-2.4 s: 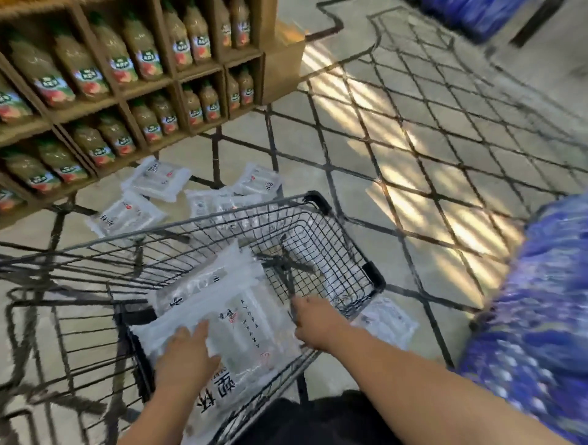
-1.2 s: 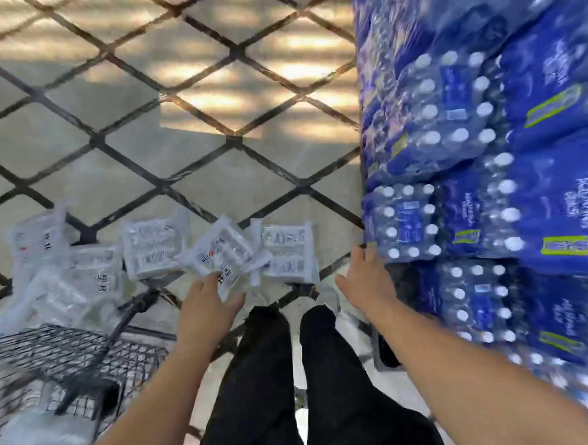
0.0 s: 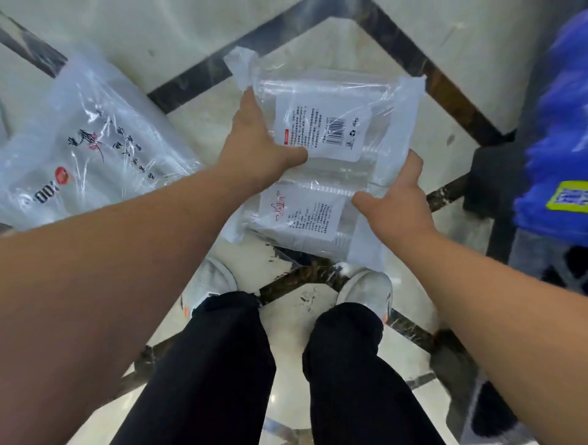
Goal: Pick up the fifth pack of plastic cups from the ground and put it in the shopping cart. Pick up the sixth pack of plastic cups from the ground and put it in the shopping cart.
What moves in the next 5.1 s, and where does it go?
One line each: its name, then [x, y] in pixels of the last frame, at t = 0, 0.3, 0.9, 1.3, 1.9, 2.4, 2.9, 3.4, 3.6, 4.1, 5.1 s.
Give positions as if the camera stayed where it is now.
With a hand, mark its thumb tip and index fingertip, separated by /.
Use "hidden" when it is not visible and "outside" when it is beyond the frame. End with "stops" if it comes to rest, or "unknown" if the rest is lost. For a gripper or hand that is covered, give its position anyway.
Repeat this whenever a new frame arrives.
clear pack of plastic cups: [322, 165] [398, 123] hidden hidden hidden hidden hidden hidden hidden hidden hidden
left hand: [308, 155]/[262, 99] [376, 20]/outside unknown
right hand: [358, 194]/[397, 156] [538, 188]/outside unknown

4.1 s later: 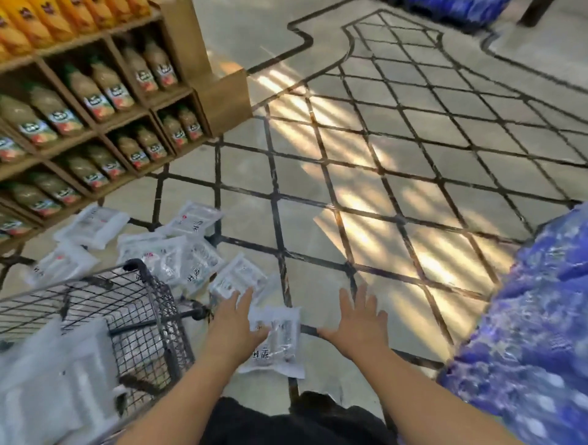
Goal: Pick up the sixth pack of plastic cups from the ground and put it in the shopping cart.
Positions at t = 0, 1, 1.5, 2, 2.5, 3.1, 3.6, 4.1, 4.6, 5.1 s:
clear pack of plastic cups: [273, 339] [273, 339] [274, 333] [278, 308] [174, 296] outside outside outside outside outside
left hand: [269, 323]/[246, 285] [257, 344]/[244, 326] [263, 343]/[249, 326] [261, 323]/[243, 304] [150, 327]/[95, 311] outside outside outside outside outside
right hand: [316, 322]/[346, 284] [292, 341]/[307, 322] [291, 342]/[303, 320] [303, 320]/[317, 293] [222, 284]/[229, 241] outside outside outside outside outside

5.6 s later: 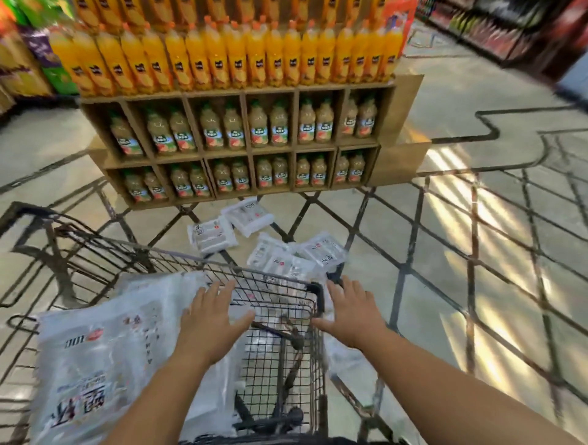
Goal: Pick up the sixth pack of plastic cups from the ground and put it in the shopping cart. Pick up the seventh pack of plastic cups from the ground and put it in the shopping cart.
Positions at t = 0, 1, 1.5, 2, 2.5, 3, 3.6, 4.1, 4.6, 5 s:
clear pack of plastic cups: [342, 353] [342, 353] [342, 353] [342, 353] [342, 353] [347, 333] [378, 237] [302, 224] [147, 297] [115, 309]
left hand: [252, 311]/[230, 278] [397, 309]/[336, 288] [380, 275]/[339, 262] [364, 286]/[339, 288] [331, 339]/[310, 338] [339, 339]/[321, 340] [369, 247]/[344, 248] [302, 247]/[276, 269] [121, 328]/[80, 361] [91, 336]/[63, 369]
right hand: [311, 317]/[329, 277] [429, 306]/[418, 273] [406, 267]/[399, 241] [383, 266]/[376, 251] [358, 328]/[357, 309] [359, 325]/[356, 306] [391, 228]/[374, 205] [321, 208]/[292, 177] [164, 260]/[141, 226] [125, 270]/[108, 254]

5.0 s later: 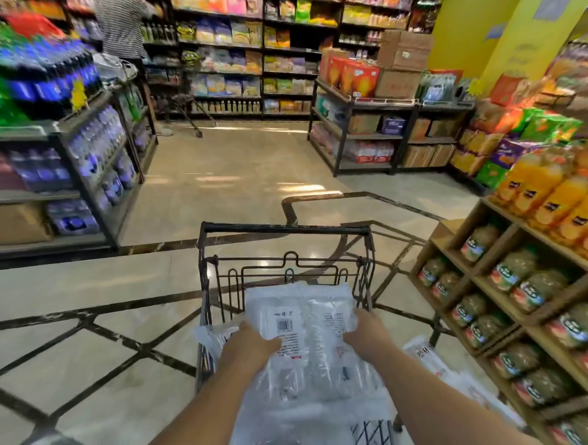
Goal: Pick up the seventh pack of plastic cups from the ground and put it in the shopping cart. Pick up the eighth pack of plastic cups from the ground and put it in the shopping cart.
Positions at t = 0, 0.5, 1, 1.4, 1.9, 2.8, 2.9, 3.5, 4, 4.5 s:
clear pack of plastic cups: [308, 344] [317, 342] [342, 328] stops
left hand: [281, 341]/[257, 329] [292, 332]/[264, 324] [307, 357]/[307, 307] outside/[496, 407] outside outside outside outside outside outside/[337, 398]
right hand: [344, 336]/[354, 311] [356, 339]/[366, 326] outside/[477, 417] outside outside outside outside outside outside outside/[484, 436]

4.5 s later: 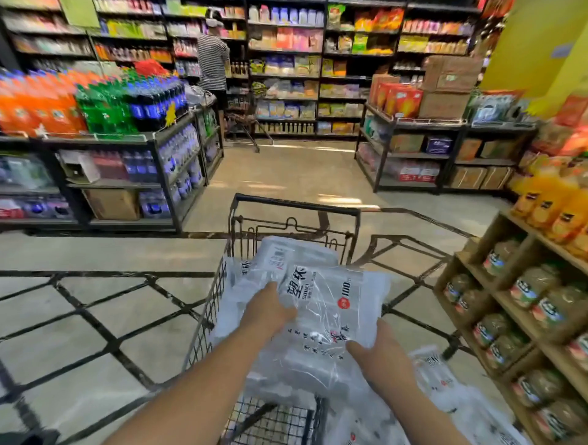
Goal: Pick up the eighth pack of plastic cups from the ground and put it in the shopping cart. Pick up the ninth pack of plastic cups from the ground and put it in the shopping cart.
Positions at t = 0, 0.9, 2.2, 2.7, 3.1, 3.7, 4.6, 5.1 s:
clear pack of plastic cups: [323, 321] [273, 244] stops
clear pack of plastic cups: outside outside outside outside outside outside outside [491, 432]
left hand: [295, 307]/[277, 281] [253, 243]/[242, 228] [441, 429]/[427, 370] outside outside outside outside [457, 424]/[407, 344]
right hand: [346, 342]/[370, 321] [288, 254]/[310, 249] outside outside outside outside outside outside/[557, 438]

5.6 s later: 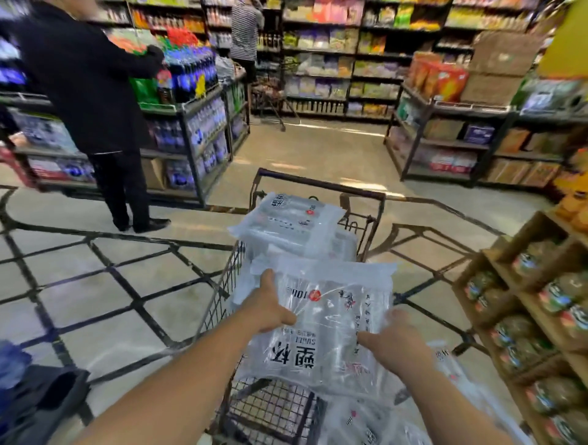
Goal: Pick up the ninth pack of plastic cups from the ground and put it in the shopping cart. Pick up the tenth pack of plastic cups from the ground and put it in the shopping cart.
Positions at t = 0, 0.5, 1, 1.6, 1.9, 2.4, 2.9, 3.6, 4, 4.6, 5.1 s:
clear pack of plastic cups: [320, 326] [243, 367] [245, 383] [250, 395] stops
clear pack of plastic cups: [354, 424] [354, 424] [354, 424] [354, 424] [354, 424] [354, 424] [354, 424] [354, 424] outside outside outside
left hand: [294, 321]/[272, 269] [221, 362]/[217, 316] [230, 375]/[226, 346] [231, 396]/[225, 351] [233, 380]/[239, 333] [285, 392]/[295, 337] outside/[390, 413] outside outside outside outside
right hand: [360, 336]/[389, 318] [269, 376]/[309, 363] [271, 385]/[304, 379] [271, 415]/[304, 401] [271, 396]/[299, 366] [356, 442]/[388, 406] outside outside outside outside outside

